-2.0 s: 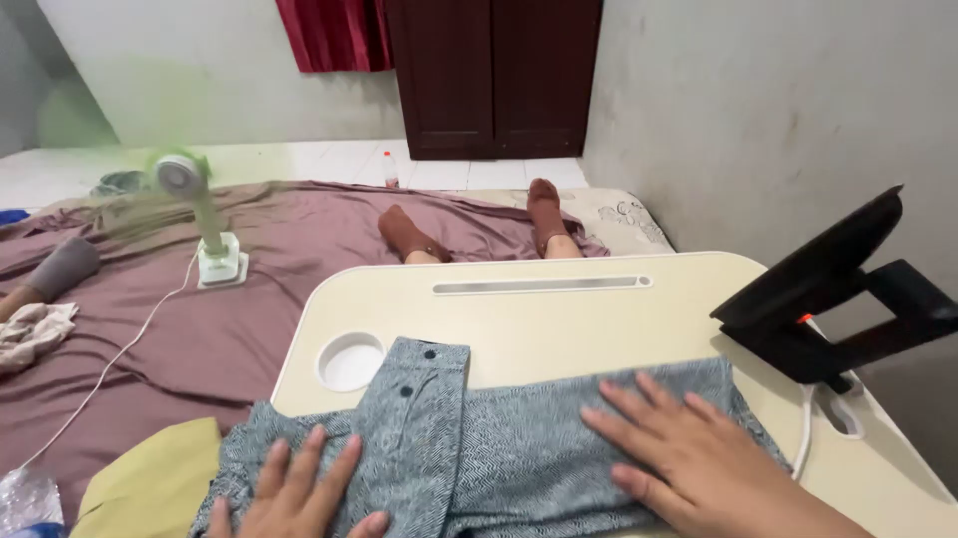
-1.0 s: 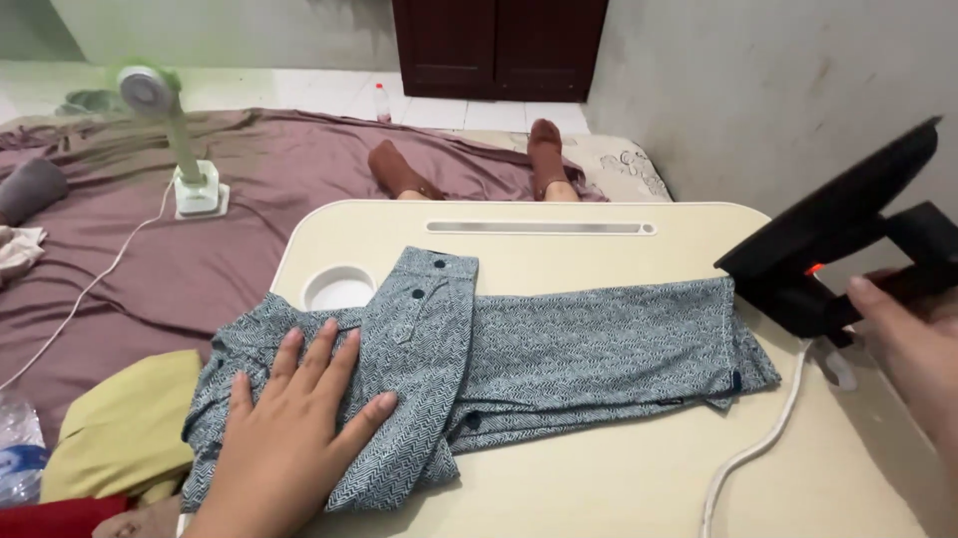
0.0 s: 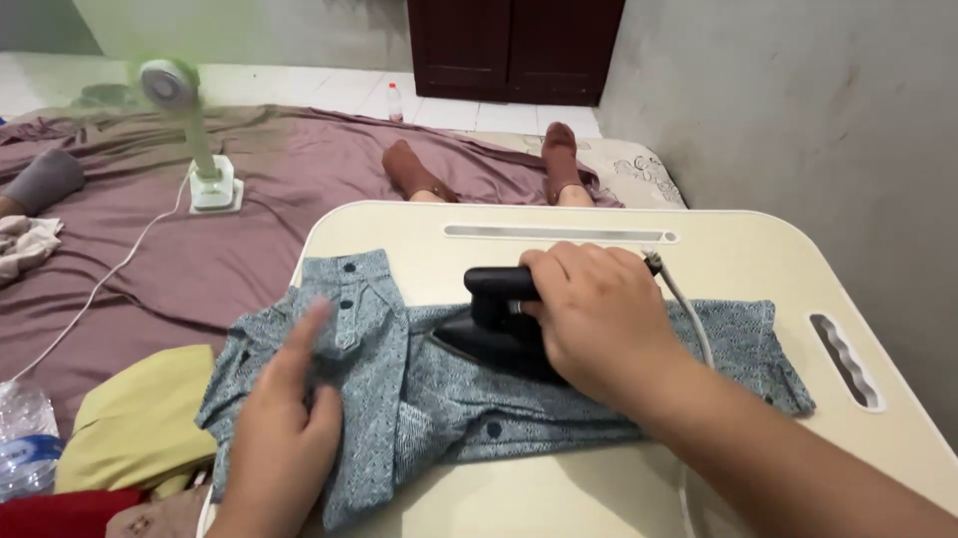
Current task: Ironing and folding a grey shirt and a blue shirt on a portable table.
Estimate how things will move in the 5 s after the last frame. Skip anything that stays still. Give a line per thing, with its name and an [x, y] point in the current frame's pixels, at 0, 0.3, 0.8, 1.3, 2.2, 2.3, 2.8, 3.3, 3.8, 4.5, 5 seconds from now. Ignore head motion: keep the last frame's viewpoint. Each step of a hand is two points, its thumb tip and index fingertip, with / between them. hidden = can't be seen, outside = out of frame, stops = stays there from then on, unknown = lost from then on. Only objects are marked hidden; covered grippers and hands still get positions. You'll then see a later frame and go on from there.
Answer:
black clothes iron: [531, 332] [516, 367] [533, 354] [518, 356] [539, 383] [550, 395] [579, 405] [601, 369] [664, 363] [699, 361] [631, 363]
left hand: [325, 384]/[312, 315] [371, 377]/[368, 325] [380, 382]/[377, 332] stops
right hand: [527, 305]/[530, 270] [485, 358]/[518, 316] [491, 323]/[539, 307] [471, 326]/[525, 311] [498, 374]/[520, 329] [515, 389]/[529, 343] [551, 392]/[588, 355] [590, 293]/[612, 316] [667, 287]/[684, 311] [709, 290]/[705, 303] [621, 296]/[630, 305]

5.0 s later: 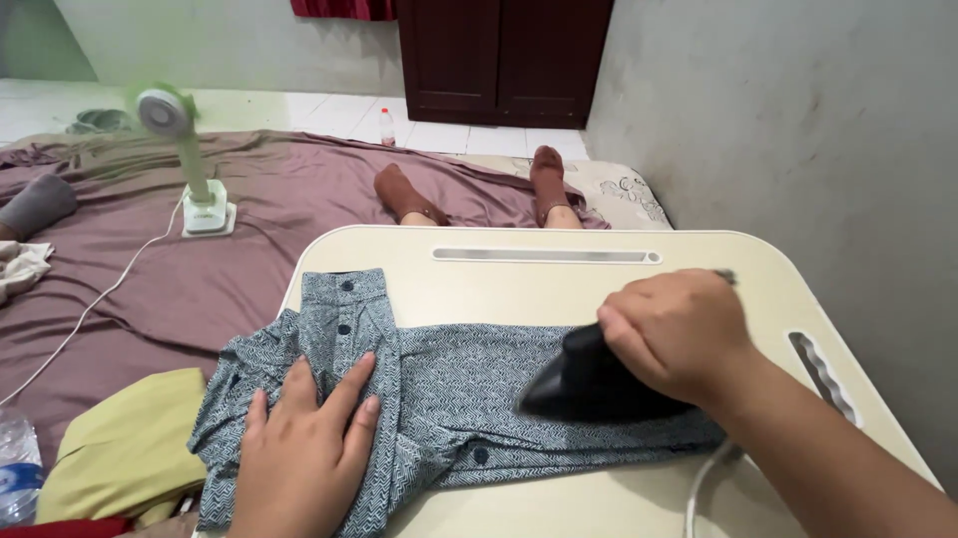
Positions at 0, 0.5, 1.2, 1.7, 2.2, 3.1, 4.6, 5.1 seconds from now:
blue-grey patterned shirt: [473, 403] [473, 403] [473, 403] [473, 403] [473, 403] [495, 389] [531, 366] [501, 378]
black clothes iron: [617, 380] [529, 365] [524, 388] [672, 390] [745, 334] [825, 306] stops
left hand: [372, 405]/[368, 350] [374, 406]/[368, 351] [373, 409]/[367, 353] [373, 408]/[367, 353] [374, 407]/[362, 350] [436, 485]/[466, 452] [365, 342]/[346, 347] [411, 424]/[395, 350]
right hand: [605, 315]/[614, 323] [511, 298]/[535, 313] [508, 327]/[527, 338] [678, 311]/[693, 342] [753, 242]/[770, 289] [638, 500]/[595, 469] [728, 309]/[774, 242] [650, 430]/[633, 360]

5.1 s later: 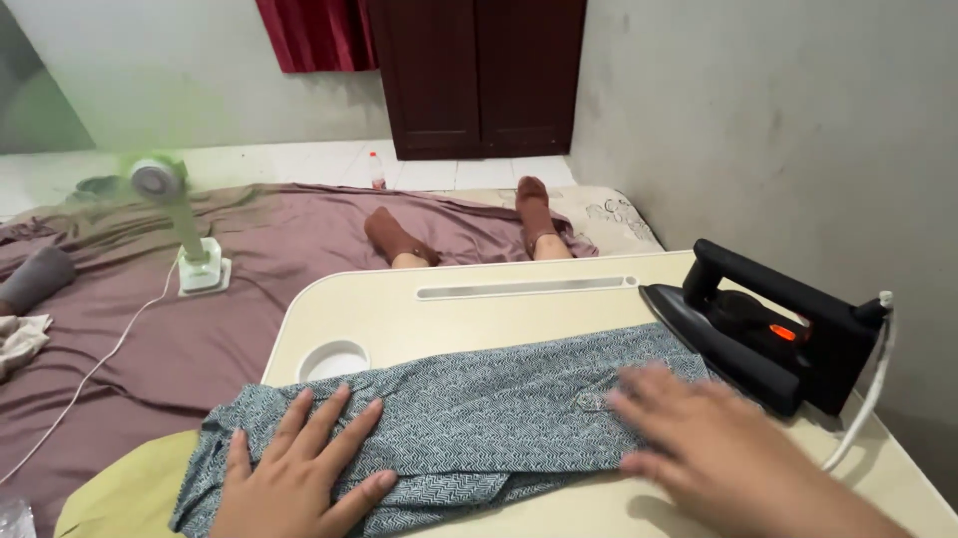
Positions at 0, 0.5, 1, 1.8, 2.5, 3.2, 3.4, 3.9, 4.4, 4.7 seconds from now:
black clothes iron: [763, 332] [742, 338] [572, 348] [457, 398] [535, 386] [648, 374] [675, 363] [695, 366] [713, 331] [758, 263]
left hand: [388, 480]/[371, 404] [377, 464]/[373, 390] [295, 417]/[275, 372] [305, 426]/[308, 390] [305, 428]/[309, 383] stops
right hand: [621, 468]/[599, 398] [741, 307]/[768, 305] [626, 326]/[598, 270] [484, 363]/[450, 335] [548, 360]/[514, 325] [677, 341]/[649, 305] [708, 339]/[681, 297] [729, 340]/[709, 295] [739, 304]/[743, 269] [795, 307]/[805, 289]

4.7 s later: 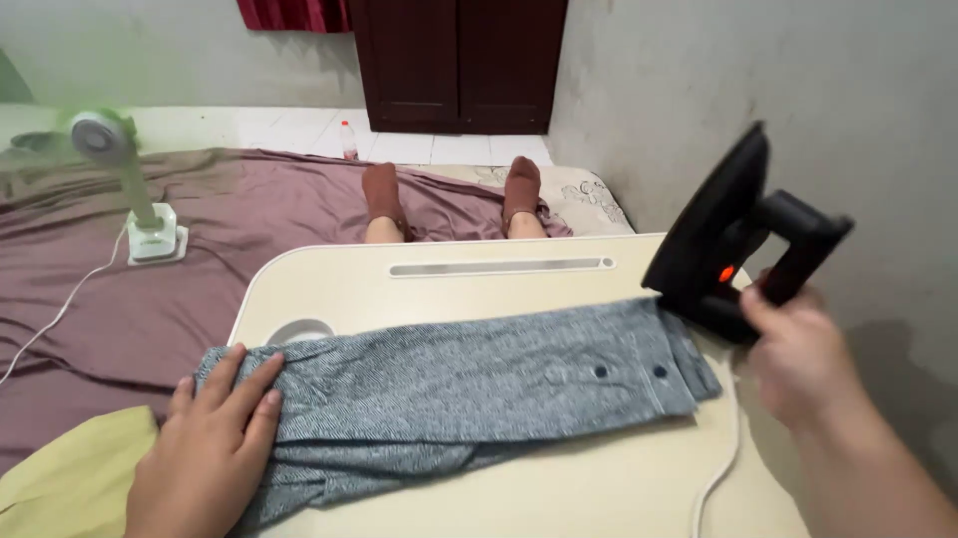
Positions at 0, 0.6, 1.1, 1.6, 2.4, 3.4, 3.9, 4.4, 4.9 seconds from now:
blue-grey patterned shirt: [449, 400] [449, 400] [449, 400] [449, 400] [442, 397] [448, 388] [451, 384] [451, 384] [563, 360]
black clothes iron: [733, 247] [768, 266] [767, 263] [739, 269] stops
left hand: [274, 402]/[277, 357] [271, 403]/[273, 356] [270, 406]/[272, 357] [280, 396]/[263, 350] [373, 441]/[349, 366] [402, 368]/[394, 324] [402, 363]/[393, 324] [402, 363]/[393, 324] [389, 350]/[394, 304]
right hand: [764, 292]/[775, 274] [764, 321]/[780, 309] [758, 341]/[797, 314] [649, 383]/[725, 393] [680, 398]/[706, 417] [483, 410]/[473, 357] [492, 378]/[484, 329] [595, 360]/[629, 310] [695, 309]/[730, 264]

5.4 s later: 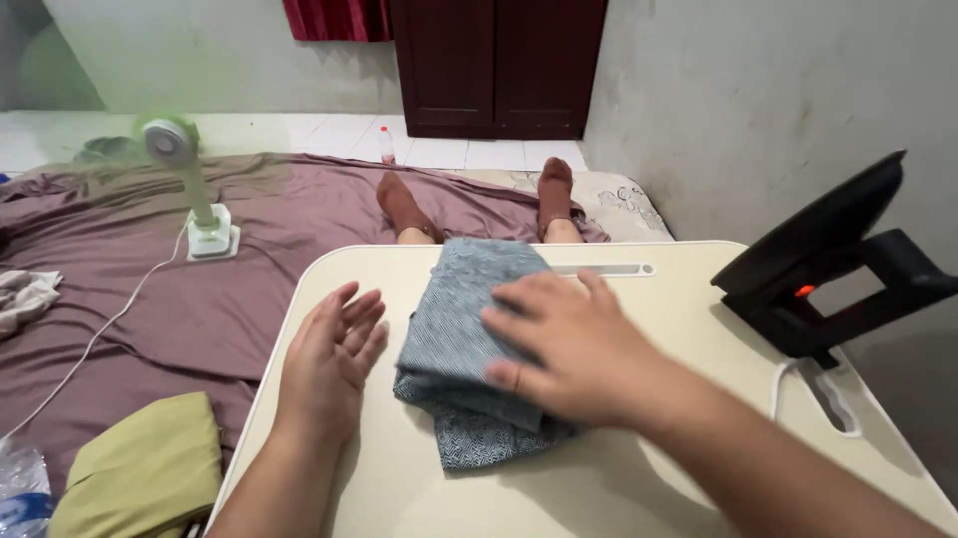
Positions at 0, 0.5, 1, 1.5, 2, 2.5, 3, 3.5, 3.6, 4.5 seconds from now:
blue-grey patterned shirt: [482, 347] [471, 359] [506, 380] [506, 392] [515, 407] [534, 405] stops
black clothes iron: [826, 269] [826, 269] [826, 269] [826, 269] [826, 269] [826, 269] [822, 263] [804, 286] [773, 321] [571, 365]
left hand: [328, 301]/[354, 288] [423, 336]/[402, 304] [454, 387]/[401, 333] [462, 367]/[413, 334] [490, 401]/[422, 383] [490, 405]/[438, 373] [476, 395]/[423, 320] [482, 449]/[423, 328] stops
right hand: [493, 373]/[484, 307] [497, 430]/[480, 298] [553, 378]/[549, 271] [513, 417]/[505, 338] [523, 438]/[511, 349] [711, 360]/[717, 349] [821, 276]/[848, 282] [828, 248]/[861, 257] [805, 258]/[826, 248] [540, 329]/[535, 290]

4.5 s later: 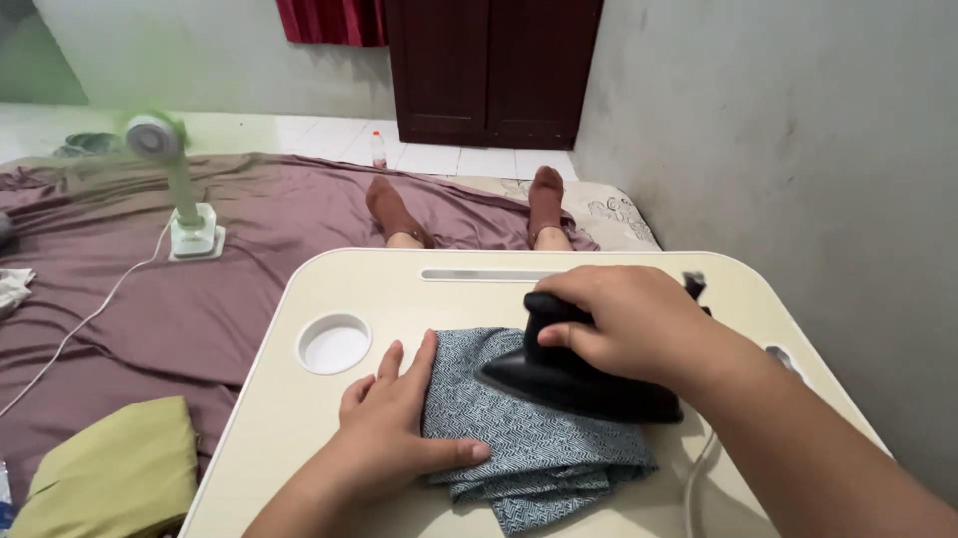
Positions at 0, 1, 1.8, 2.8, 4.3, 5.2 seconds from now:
blue-grey patterned shirt: [527, 421] [527, 421] [499, 391] [322, 418] [321, 472] [328, 464]
black clothes iron: [587, 366] [790, 310] [776, 310] [762, 314] [744, 318] [751, 313]
left hand: [483, 462]/[424, 335] [475, 449]/[424, 317] [439, 395]/[414, 309] [239, 406]/[194, 362] [269, 450]/[219, 383] [277, 438]/[222, 377]
right hand: [544, 336]/[539, 297] [839, 313]/[820, 331] [813, 336]/[823, 321] [783, 359]/[797, 338] [761, 356]/[778, 340] [765, 355]/[784, 339]

